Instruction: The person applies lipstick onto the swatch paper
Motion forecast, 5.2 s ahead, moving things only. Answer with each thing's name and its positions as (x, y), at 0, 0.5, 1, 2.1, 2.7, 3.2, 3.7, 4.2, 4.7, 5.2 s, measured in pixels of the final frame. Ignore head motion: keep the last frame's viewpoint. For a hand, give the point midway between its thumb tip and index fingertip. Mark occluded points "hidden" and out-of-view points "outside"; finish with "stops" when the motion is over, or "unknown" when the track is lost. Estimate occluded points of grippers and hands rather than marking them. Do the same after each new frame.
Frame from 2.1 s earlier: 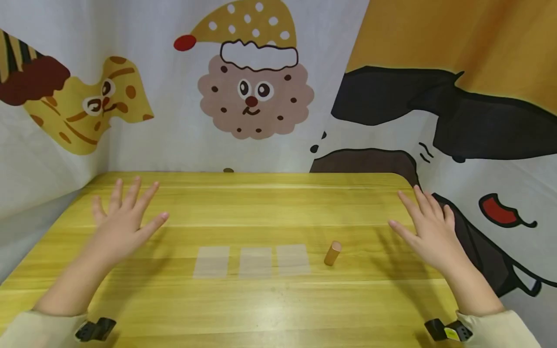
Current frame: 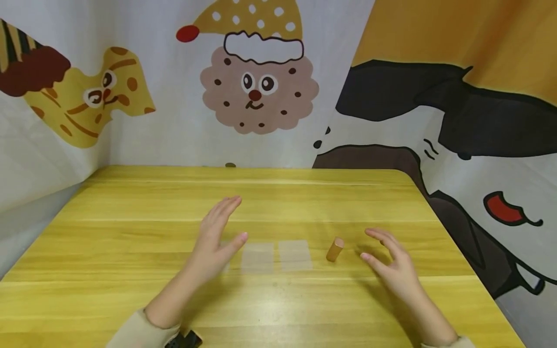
rose-gold lipstick tube: (332, 255) (332, 255) (332, 255) (332, 256) (332, 255) (335, 254) (336, 251) (331, 254) (324, 260) (320, 264)
rose-gold lipstick cap: (337, 246) (337, 246) (337, 246) (337, 245) (337, 245) (337, 243) (336, 238) (330, 242) (321, 250) (314, 254)
left hand: (245, 218) (268, 223) (287, 227) (299, 232) (303, 233) (304, 234) (303, 233) (307, 235) (317, 248) (318, 254)
right hand: (367, 244) (359, 251) (352, 256) (337, 260) (335, 259) (338, 258) (338, 255) (332, 259) (324, 264) (321, 268)

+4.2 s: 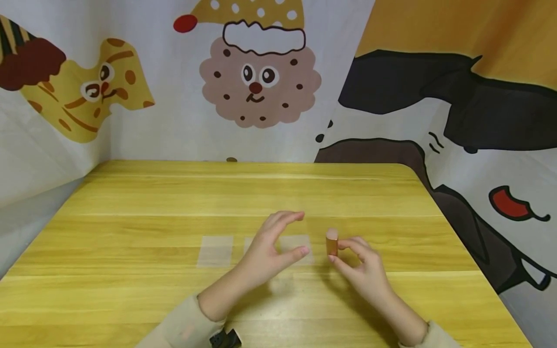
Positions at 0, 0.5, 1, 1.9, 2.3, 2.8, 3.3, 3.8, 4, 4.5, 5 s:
rose-gold lipstick tube: (332, 250) (326, 257) (322, 260) (326, 263) (327, 263) (331, 262) (327, 256) (325, 253) (325, 246) (329, 241) (329, 241)
rose-gold lipstick cap: (332, 239) (323, 246) (316, 251) (312, 255) (312, 256) (311, 255) (307, 249) (305, 246) (292, 233) (274, 218) (270, 214)
left hand: (308, 231) (318, 245) (320, 250) (318, 257) (315, 258) (313, 257) (308, 252) (305, 249) (292, 235) (274, 219) (270, 215)
right hand: (334, 255) (326, 260) (322, 265) (323, 266) (324, 267) (325, 264) (324, 257) (322, 254) (329, 251) (335, 247) (335, 247)

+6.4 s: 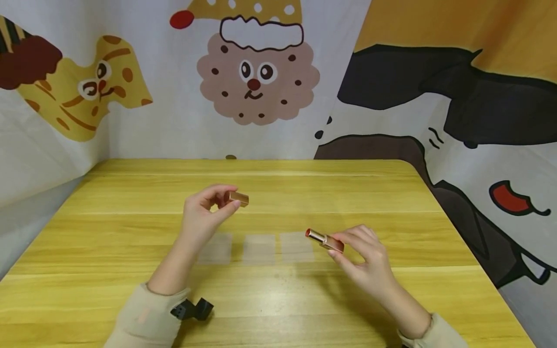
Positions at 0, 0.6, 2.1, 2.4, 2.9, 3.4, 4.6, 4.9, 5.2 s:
rose-gold lipstick cap: (238, 198) (218, 194) (188, 205) (189, 211) (189, 216) stops
left hand: (238, 197) (217, 192) (190, 202) (190, 209) (190, 212) (191, 214) (190, 204) (190, 198) (195, 193)

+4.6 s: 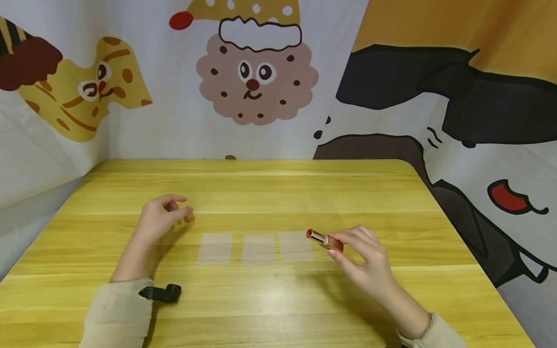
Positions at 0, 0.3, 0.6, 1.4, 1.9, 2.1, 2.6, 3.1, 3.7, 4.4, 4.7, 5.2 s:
rose-gold lipstick tube: hidden (325, 240) (325, 241) (324, 242) (323, 241) (323, 242) (322, 244) (319, 248) (313, 253) stops
left hand: (189, 204) (190, 198) (194, 193) (239, 208) (264, 223) (271, 228) (288, 240) (302, 250) (307, 253) stops

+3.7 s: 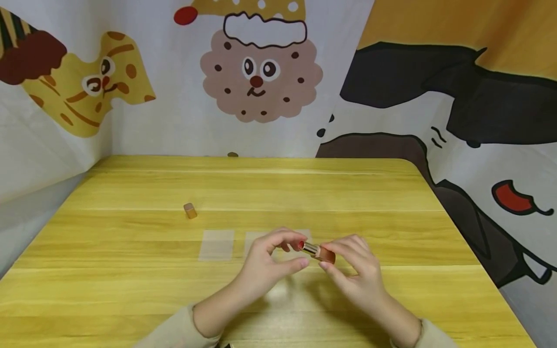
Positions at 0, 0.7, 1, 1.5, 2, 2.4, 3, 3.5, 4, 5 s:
rose-gold lipstick tube: (317, 251) (315, 253) (314, 254) (314, 253) (315, 255) (315, 257) (314, 263) (313, 269) (311, 274) (313, 265)
left hand: (311, 251) (311, 251) (311, 252) (311, 253) (312, 254) (313, 257) (314, 265) (313, 272) (312, 275) (311, 266)
right hand: (321, 256) (318, 259) (318, 259) (318, 259) (319, 259) (319, 261) (318, 267) (318, 276) (315, 279) (319, 267)

